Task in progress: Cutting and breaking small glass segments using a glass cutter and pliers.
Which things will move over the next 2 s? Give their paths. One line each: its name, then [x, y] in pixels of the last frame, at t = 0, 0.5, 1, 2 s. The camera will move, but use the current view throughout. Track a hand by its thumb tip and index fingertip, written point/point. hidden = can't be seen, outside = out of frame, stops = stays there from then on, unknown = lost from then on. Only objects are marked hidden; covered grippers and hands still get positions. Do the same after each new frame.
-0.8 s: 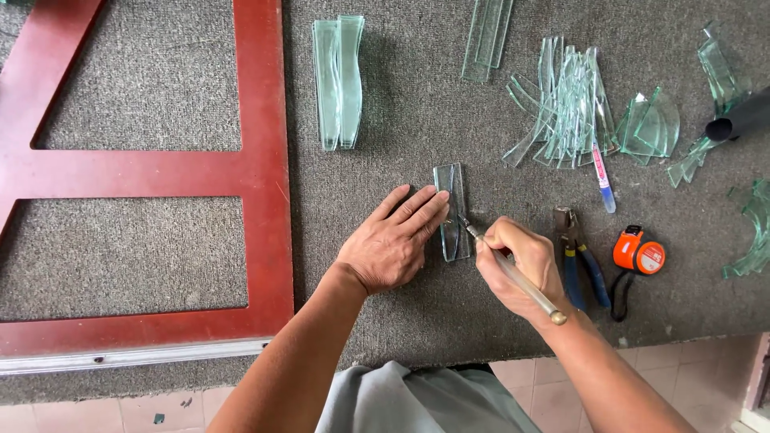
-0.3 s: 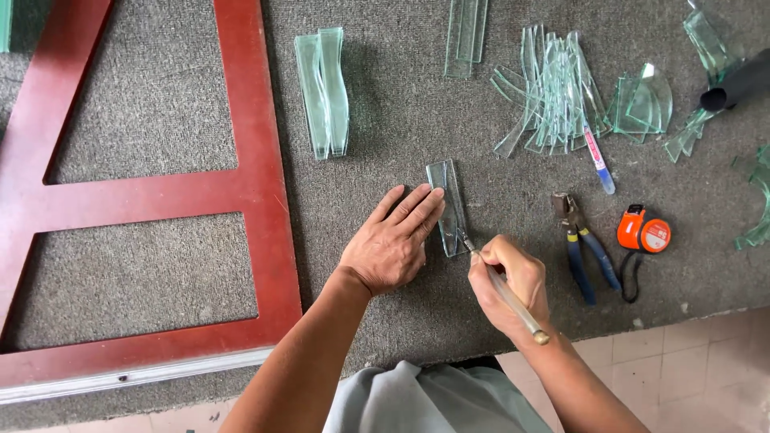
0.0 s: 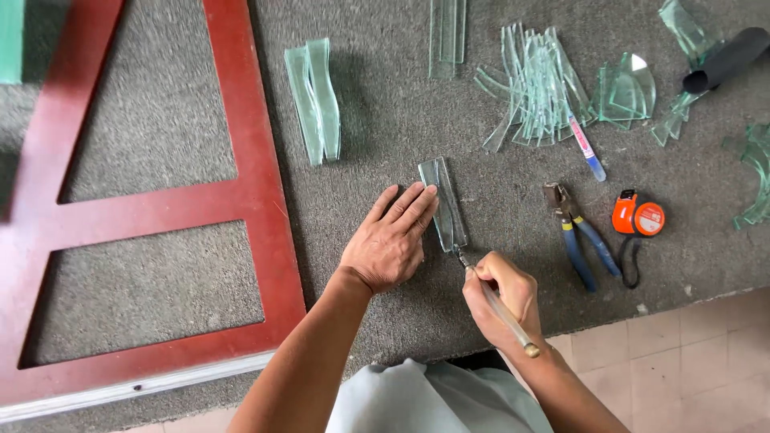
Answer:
pen-style glass cutter: [498, 304] [520, 326] [541, 347] [482, 288]
small rectangular glass piece with marked curves: [443, 206] [405, 201] [369, 253] [409, 277]
left hand: [412, 243]/[436, 198] [397, 204]/[378, 216] [374, 273]/[348, 257] [414, 296]/[416, 306]
right hand: [475, 270]/[481, 290] [511, 277]/[506, 289] [548, 346]/[515, 323] [504, 269]/[478, 279]

